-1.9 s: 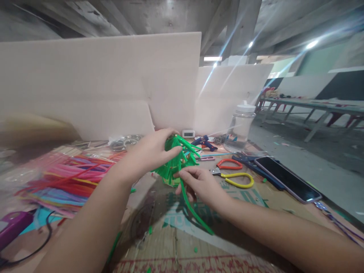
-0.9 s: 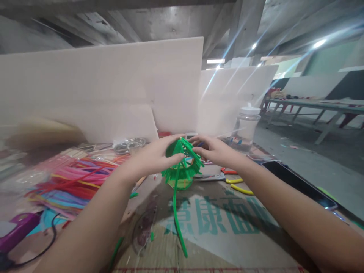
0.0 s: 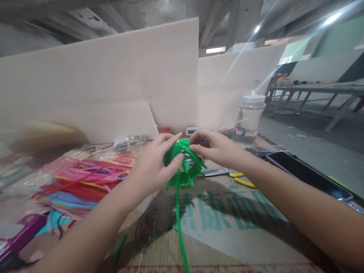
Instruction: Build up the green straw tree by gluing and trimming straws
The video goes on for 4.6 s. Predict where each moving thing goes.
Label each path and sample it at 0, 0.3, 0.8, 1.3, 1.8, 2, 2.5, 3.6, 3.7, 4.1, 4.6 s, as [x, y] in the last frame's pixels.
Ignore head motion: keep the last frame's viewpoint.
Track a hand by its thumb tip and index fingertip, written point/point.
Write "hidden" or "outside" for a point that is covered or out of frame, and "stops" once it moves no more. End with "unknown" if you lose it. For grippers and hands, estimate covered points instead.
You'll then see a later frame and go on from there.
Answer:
green straw tree: [183, 163] [180, 161] [174, 159] stops
left hand: [182, 154]/[185, 136] [180, 150]/[182, 135] [171, 142]/[175, 134] [179, 151]/[179, 139] [176, 150]/[177, 139] [176, 150]/[177, 138] [175, 152]/[178, 139] [173, 147]/[177, 135] [173, 147]/[177, 135] [174, 147]/[178, 136] [169, 143]/[173, 135]
right hand: [188, 148]/[191, 147] [190, 139]/[194, 137] [178, 166]/[173, 168] [170, 174]/[177, 182] [171, 173]/[183, 185] [172, 173]/[181, 183] [186, 169]/[191, 179] [191, 159]/[190, 160] [191, 162]/[185, 165] [189, 168]/[178, 164] [177, 163]/[173, 159]

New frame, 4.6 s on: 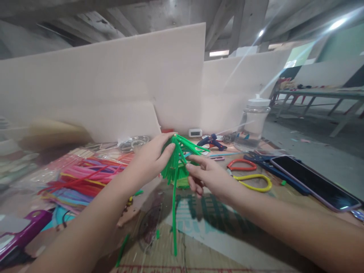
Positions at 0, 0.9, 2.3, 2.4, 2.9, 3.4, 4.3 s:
left hand: [174, 144]/[177, 136] [179, 150]/[183, 141] [175, 145]/[177, 135] [174, 145]/[177, 135] [174, 144]/[177, 136] [177, 158]/[181, 138] [181, 160]/[182, 139]
right hand: [182, 164]/[177, 160] [184, 165]/[185, 174] [195, 157]/[199, 166] [189, 170]/[195, 173] [186, 165]/[183, 167] [186, 171]/[181, 163] [186, 171]/[182, 167]

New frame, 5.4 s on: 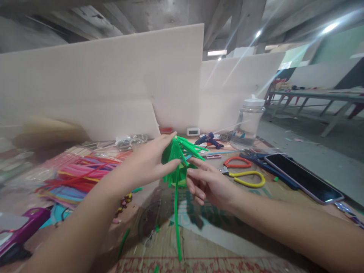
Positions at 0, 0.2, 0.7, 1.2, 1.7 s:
left hand: [180, 160]/[183, 139] [178, 159]/[182, 137] [178, 160]/[182, 137] [180, 148]/[181, 141] [178, 145]/[180, 138]
right hand: [185, 169]/[183, 166] [186, 169]/[181, 165] [186, 170]/[183, 166] [186, 171]/[179, 165] [183, 167]/[180, 156]

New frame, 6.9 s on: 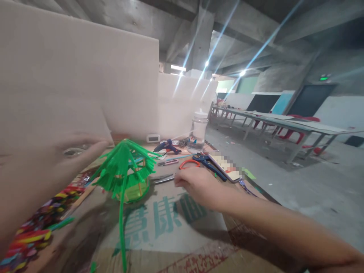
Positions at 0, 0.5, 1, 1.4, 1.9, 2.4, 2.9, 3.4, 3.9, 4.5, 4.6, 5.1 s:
green straw tree: [127, 170] [127, 170] [127, 170] [127, 170] [127, 170] [127, 170] [127, 170] [128, 170] [132, 170] [135, 171] stops
small metal clippers: [168, 162] [168, 162] [168, 162] [168, 162] [168, 162] [168, 162] [168, 162] [168, 162] [166, 160] [156, 150] [153, 151] [151, 153]
right hand: [177, 181]/[176, 186] [127, 171]/[110, 160] [141, 173]/[117, 159] [149, 157]/[145, 156] [158, 147]/[157, 152] [156, 150]/[156, 151] [164, 147]/[165, 149] [167, 154]/[170, 157] [167, 163]/[165, 160] [156, 151]/[150, 148] [156, 151]/[151, 147] [154, 153]/[150, 150]

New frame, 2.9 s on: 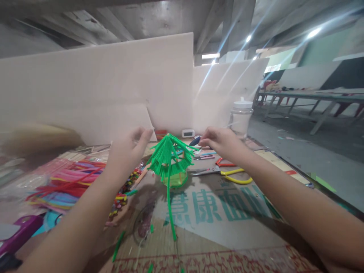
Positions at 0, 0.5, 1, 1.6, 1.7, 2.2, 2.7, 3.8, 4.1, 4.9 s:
green straw tree: [171, 160] [172, 160] [175, 161] [178, 161] [178, 161] [180, 163] [180, 163] [181, 164] [181, 164] [179, 162]
small metal clippers: [205, 157] [205, 157] [202, 155] [195, 144] [192, 145] [191, 147] [191, 145] [192, 142] [192, 142] [190, 147]
left hand: [150, 132]/[147, 143] [169, 143]/[164, 132] [175, 152]/[173, 138] [178, 155]/[178, 141] [178, 156]/[179, 141] [181, 159]/[185, 144] [181, 159]/[185, 144] [181, 162]/[185, 144] [182, 161]/[186, 144] [177, 155]/[182, 141]
right hand: [202, 142]/[203, 144] [203, 148]/[207, 152] [203, 158]/[201, 155] [195, 145]/[189, 142] [194, 145]/[190, 141] [193, 147]/[189, 144] [193, 146]/[188, 145] [196, 143]/[189, 142] [196, 142]/[189, 142] [194, 149]/[190, 144]

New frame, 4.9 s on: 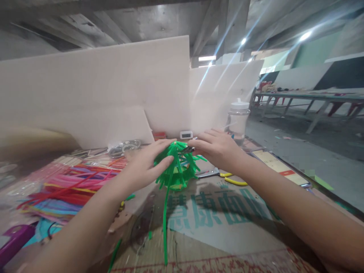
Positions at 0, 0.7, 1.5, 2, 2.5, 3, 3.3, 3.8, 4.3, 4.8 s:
green straw tree: [176, 165] [167, 165] stops
small metal clippers: [188, 149] [181, 154] [176, 156] stops
left hand: [174, 157]/[179, 143] [167, 152]/[166, 138] [168, 156]/[167, 142] stops
right hand: [192, 151]/[188, 146] [183, 158]/[178, 154] [179, 162]/[179, 160] stops

